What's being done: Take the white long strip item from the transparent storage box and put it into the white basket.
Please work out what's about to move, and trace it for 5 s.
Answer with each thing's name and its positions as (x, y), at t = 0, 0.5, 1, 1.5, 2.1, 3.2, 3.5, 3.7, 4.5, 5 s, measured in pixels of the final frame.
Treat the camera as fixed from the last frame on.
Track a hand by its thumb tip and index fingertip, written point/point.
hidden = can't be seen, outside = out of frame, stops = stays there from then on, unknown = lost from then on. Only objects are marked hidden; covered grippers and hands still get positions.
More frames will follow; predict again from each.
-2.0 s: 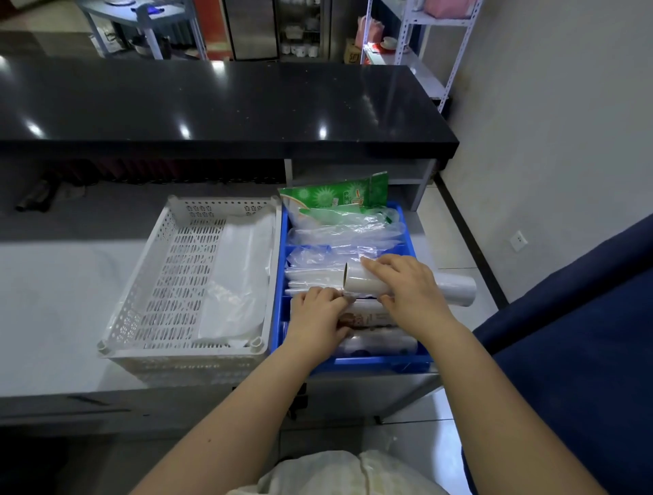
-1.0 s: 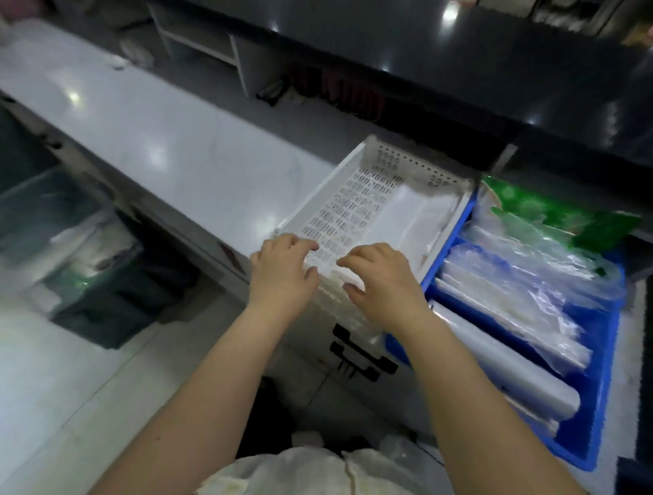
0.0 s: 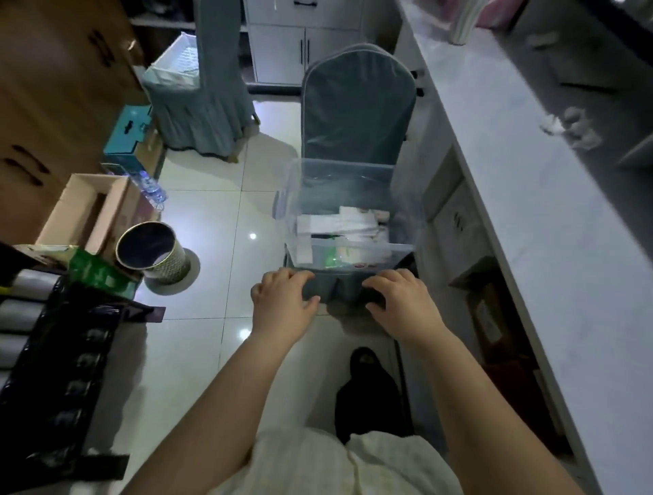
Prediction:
bundle of folded white plastic bags: (338, 223) (338, 223) (338, 223) (338, 225) (338, 212) (370, 139) (421, 170) (483, 213) outside outside
left hand: (316, 294)/(311, 273) (329, 205)/(328, 193) (328, 212)/(330, 203) (331, 223)/(333, 216) (339, 213)/(337, 206) (362, 140)/(371, 132) (412, 165)/(425, 159) (471, 203)/(489, 198) outside outside
right hand: (368, 303)/(364, 277) (359, 217)/(352, 208) (358, 209)/(352, 205) (353, 219)/(351, 216) (360, 199)/(358, 195) (399, 176)/(406, 168) (429, 224)/(444, 220) (473, 277)/(493, 272) outside outside

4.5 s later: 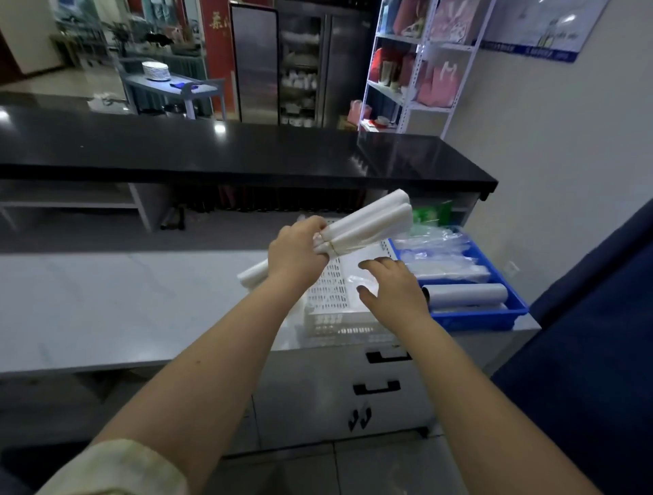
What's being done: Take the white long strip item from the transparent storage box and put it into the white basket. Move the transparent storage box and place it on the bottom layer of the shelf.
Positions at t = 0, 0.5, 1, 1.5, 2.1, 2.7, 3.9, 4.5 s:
bundle of folded white plastic bags: (326, 241) (347, 237) (325, 265) stops
left hand: (320, 252)/(329, 232) (348, 233)/(342, 228) (312, 245)/(305, 242) (305, 255)/(301, 246) (141, 460)/(128, 437) outside outside outside
right hand: (361, 286)/(361, 264) (354, 238)/(354, 229) (330, 265)/(330, 261) (328, 257)/(320, 244) (204, 399)/(183, 392) outside outside outside

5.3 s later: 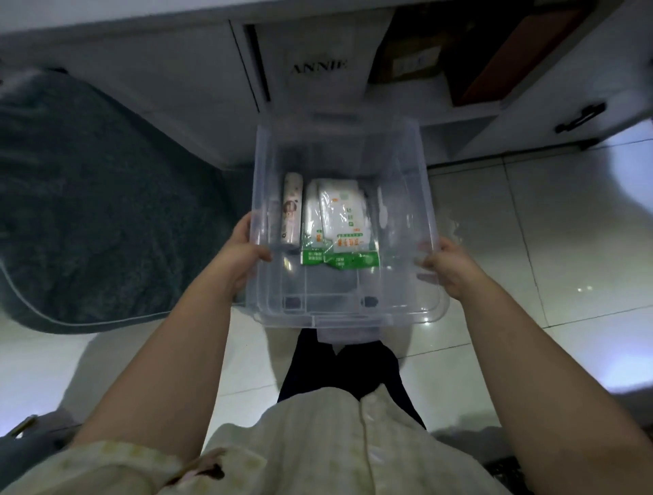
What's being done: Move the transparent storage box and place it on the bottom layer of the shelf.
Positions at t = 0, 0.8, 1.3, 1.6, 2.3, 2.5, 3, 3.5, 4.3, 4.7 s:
transparent storage box: (345, 219) outside outside outside outside outside outside outside outside outside
left hand: (268, 260)/(263, 212) outside outside outside outside outside outside outside outside outside
right hand: (422, 263)/(417, 243) outside outside outside outside outside outside outside outside outside

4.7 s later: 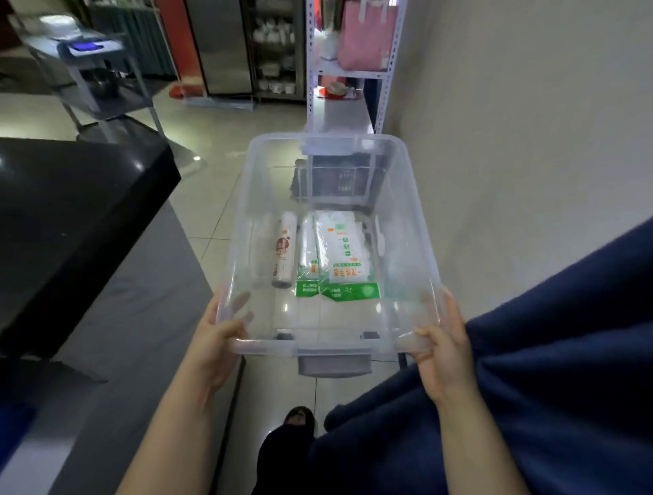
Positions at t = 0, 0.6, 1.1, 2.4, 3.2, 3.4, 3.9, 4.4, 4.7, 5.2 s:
transparent storage box: (332, 247) (311, 161) (274, 113) (206, 49) (248, 56) (258, 62) (267, 93) (277, 113) (285, 117) (300, 124)
left hand: (245, 330)/(239, 281) (253, 191)/(248, 159) (244, 128)/(234, 107) (182, 57)/(175, 41) (214, 43)/(216, 37) (220, 45)/(228, 46) (232, 66)/(243, 60) (248, 81)/(261, 80) (262, 85)/(274, 89) (283, 92)/(293, 97)
right hand: (417, 334)/(433, 286) (357, 190)/(369, 162) (320, 121)/(323, 107) (237, 54)/(239, 43) (253, 57)/(259, 48) (250, 50)/(257, 56) (246, 81)/(257, 86) (256, 101)/(263, 106) (267, 95)/(272, 106) (277, 104)/(286, 110)

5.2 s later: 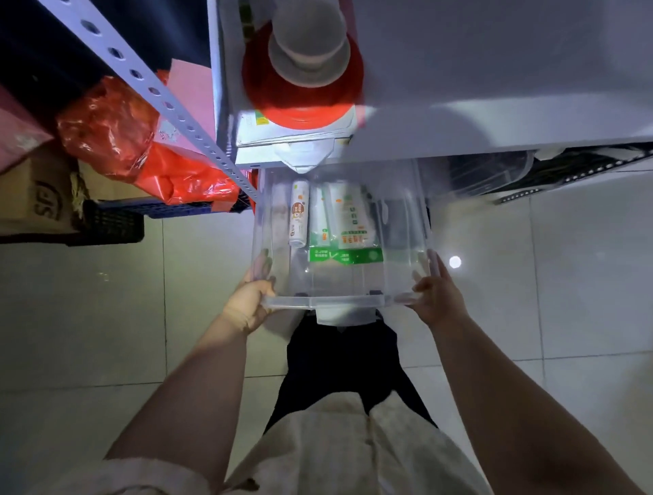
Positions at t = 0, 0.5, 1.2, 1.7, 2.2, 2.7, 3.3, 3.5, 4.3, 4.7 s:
transparent storage box: (345, 225) (341, 221) (333, 192) (326, 195) (342, 210) (331, 207) (322, 207) stops
transparent box lid: (480, 176) (480, 176) (480, 176) (480, 176) (480, 176) (480, 176) (480, 176) (480, 176) (461, 177) (462, 196)
left hand: (269, 299)/(267, 254) (287, 290)/(280, 279) (270, 224)/(265, 214) (269, 224)/(270, 218) (282, 264)/(279, 262) (299, 236)/(289, 226) (510, 207)/(505, 198) (523, 185)/(514, 181) (463, 200)/(455, 171) (438, 217)/(424, 188)
right hand: (416, 291)/(423, 254) (399, 280)/(403, 267) (384, 220)/(388, 204) (382, 230)/(398, 217) (397, 259)/(412, 247) (420, 251)/(426, 240) (541, 258)/(538, 253) (521, 251)/(510, 246) (432, 202)/(425, 201) (440, 227)/(446, 218)

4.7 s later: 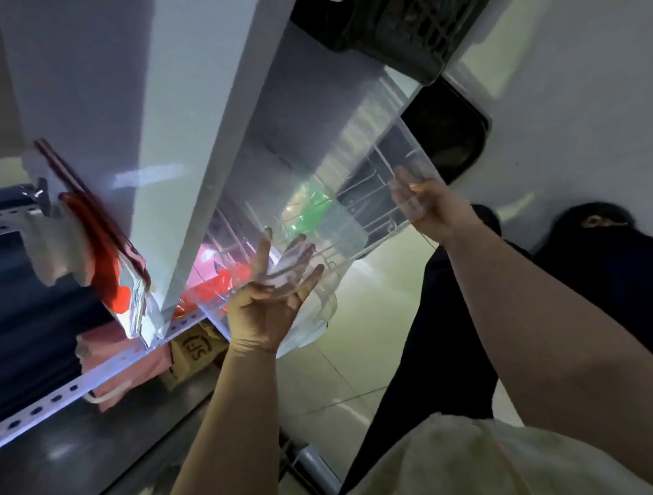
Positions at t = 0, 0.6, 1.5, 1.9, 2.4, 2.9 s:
transparent storage box: (286, 255) (286, 255) (286, 255) (292, 271) (294, 264) (297, 252)
transparent box lid: (321, 199) (291, 297) (224, 322) (218, 328) (223, 323) (230, 312)
left hand: (285, 291)/(281, 225) (270, 406)/(250, 347) (244, 365)/(236, 347) (236, 362)/(245, 373) (249, 364)/(246, 364) (244, 352)/(256, 344)
right hand: (407, 189)/(408, 165) (473, 295)/(482, 248) (303, 301)/(316, 264) (316, 297)/(328, 309) (331, 307)/(326, 319) (317, 280)/(323, 283)

